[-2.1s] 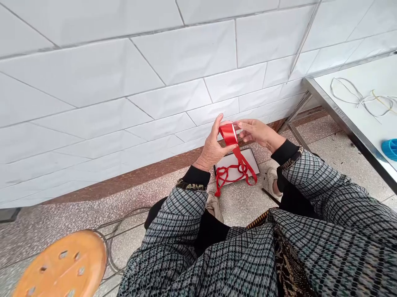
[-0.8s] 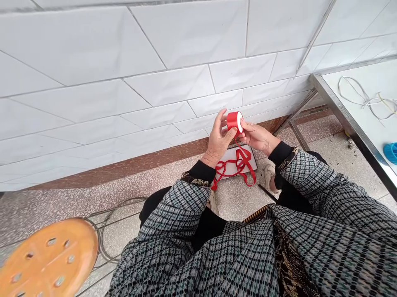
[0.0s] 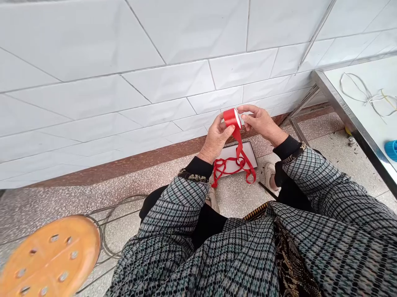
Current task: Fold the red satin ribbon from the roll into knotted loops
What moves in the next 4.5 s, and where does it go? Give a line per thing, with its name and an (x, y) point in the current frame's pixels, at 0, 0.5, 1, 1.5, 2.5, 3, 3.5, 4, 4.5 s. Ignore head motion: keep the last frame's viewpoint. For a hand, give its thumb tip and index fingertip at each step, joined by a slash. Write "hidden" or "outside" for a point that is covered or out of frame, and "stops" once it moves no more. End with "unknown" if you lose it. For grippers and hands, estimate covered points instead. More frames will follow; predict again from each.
red satin ribbon roll: (232, 118) (232, 120) (237, 116) (237, 122) (239, 124) (242, 120) (243, 122) (245, 126) (244, 127)
left hand: (236, 127)/(232, 115) (236, 125)/(233, 118) (238, 125)/(232, 123) (237, 132)/(235, 117) (238, 134)/(237, 120) (241, 134)/(242, 137) (240, 133)/(237, 133) (245, 138)/(238, 114) (246, 138)/(241, 121)
right hand: (238, 117)/(235, 112) (232, 127)/(228, 114) (234, 119)/(235, 109) (232, 109)/(234, 117) (237, 118)/(235, 117) (242, 111)/(242, 115) (243, 111)/(243, 119) (241, 118)/(239, 126) (239, 116)/(238, 128)

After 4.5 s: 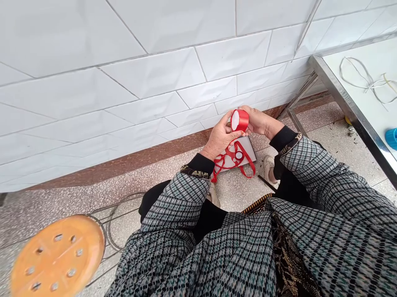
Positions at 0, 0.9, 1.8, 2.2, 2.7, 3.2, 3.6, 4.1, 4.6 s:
red satin ribbon roll: (239, 120) (237, 112) (236, 117) (231, 112) (236, 111) (236, 116) (232, 113) (231, 110) (237, 109)
left hand: (242, 131)/(236, 114) (236, 124)/(230, 113) (242, 128)/(234, 110) (238, 120)/(234, 111) (240, 123)/(228, 106) (241, 127)/(232, 106) (239, 121)/(233, 111) (239, 118)/(233, 112) (240, 123)/(233, 125)
right hand: (234, 108)/(233, 122) (235, 101)/(235, 110) (232, 100)/(232, 122) (228, 114)/(227, 106) (234, 94)/(235, 110) (232, 99)/(234, 118) (228, 107)/(228, 107) (226, 112)/(225, 111) (234, 98)/(236, 109)

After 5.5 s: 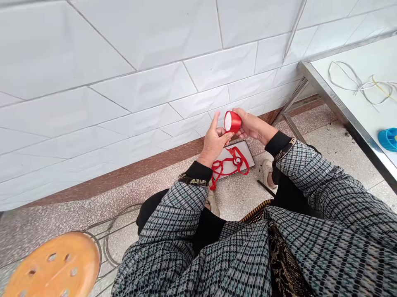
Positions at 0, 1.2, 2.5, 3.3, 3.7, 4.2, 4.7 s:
left hand: (235, 134)/(224, 113) (236, 130)/(231, 136) (238, 134)/(231, 120) (237, 128)/(232, 134) (235, 132)/(229, 127) (241, 139)/(234, 118) (232, 129)/(231, 123)
right hand: (230, 110)/(229, 125) (230, 106)/(232, 116) (222, 108)/(226, 128) (229, 103)/(232, 115) (229, 105)/(230, 120) (228, 110)/(231, 129) (224, 121)/(223, 119)

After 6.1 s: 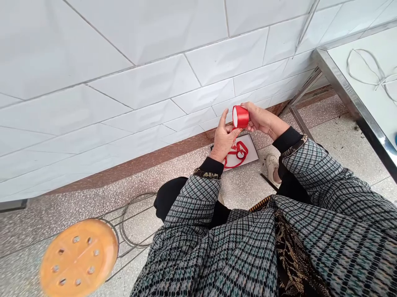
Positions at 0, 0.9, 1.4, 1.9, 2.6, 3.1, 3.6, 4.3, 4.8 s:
red satin ribbon roll: (241, 117) (235, 115) (240, 115) (240, 119) (232, 115) (239, 111) (239, 118) (229, 115) (233, 114)
left hand: (243, 128)/(233, 113) (241, 124)/(237, 113) (244, 126)/(235, 111) (244, 129)/(236, 111) (236, 122)/(235, 113) (240, 124)/(231, 107) (242, 129)/(230, 106) (237, 125)/(231, 108) (237, 121)/(230, 107)
right hand: (236, 102)/(239, 118) (232, 115)/(231, 112) (238, 102)/(236, 116) (237, 106)/(233, 124) (227, 115)/(227, 109) (237, 95)/(235, 111) (236, 104)/(236, 120) (231, 113)/(228, 105) (228, 113)/(230, 106)

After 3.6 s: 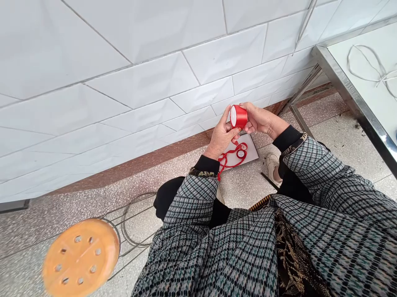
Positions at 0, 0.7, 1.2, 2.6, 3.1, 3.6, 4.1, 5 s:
red satin ribbon roll: (239, 116) (228, 114) (232, 113) (231, 113) (238, 117) (239, 118) (230, 115) (238, 116)
left hand: (242, 128)/(229, 105) (236, 124)/(230, 107) (237, 120)/(229, 105) (237, 119)/(237, 120) (243, 125)/(234, 109) (244, 128)/(231, 109) (235, 120)/(234, 124) (242, 126)/(232, 107)
right hand: (235, 102)/(235, 119) (230, 112)/(227, 104) (227, 111)/(229, 105) (230, 115)/(227, 106) (234, 106)/(234, 117) (235, 105)/(235, 121) (233, 114)/(230, 108) (235, 104)/(235, 118)

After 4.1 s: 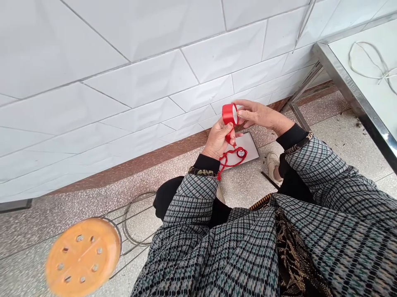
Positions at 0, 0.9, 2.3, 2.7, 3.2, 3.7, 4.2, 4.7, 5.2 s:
red satin ribbon roll: (230, 114) (237, 115) (237, 110) (238, 110) (239, 116) (233, 113) (240, 108) (241, 115) (236, 115)
left hand: (235, 119)/(234, 123) (242, 125)/(232, 106) (240, 121)/(236, 127) (239, 119)/(233, 128) (244, 126)/(234, 108) (240, 117)/(235, 115) (239, 121)/(235, 126) (243, 126)/(234, 108) (243, 125)/(236, 111)
right hand: (232, 113)/(229, 107) (234, 102)/(235, 117) (236, 101)/(236, 107) (238, 101)/(234, 108) (237, 105)/(234, 120) (228, 109)/(230, 110) (239, 97)/(239, 107) (237, 100)/(235, 116) (229, 103)/(232, 117)

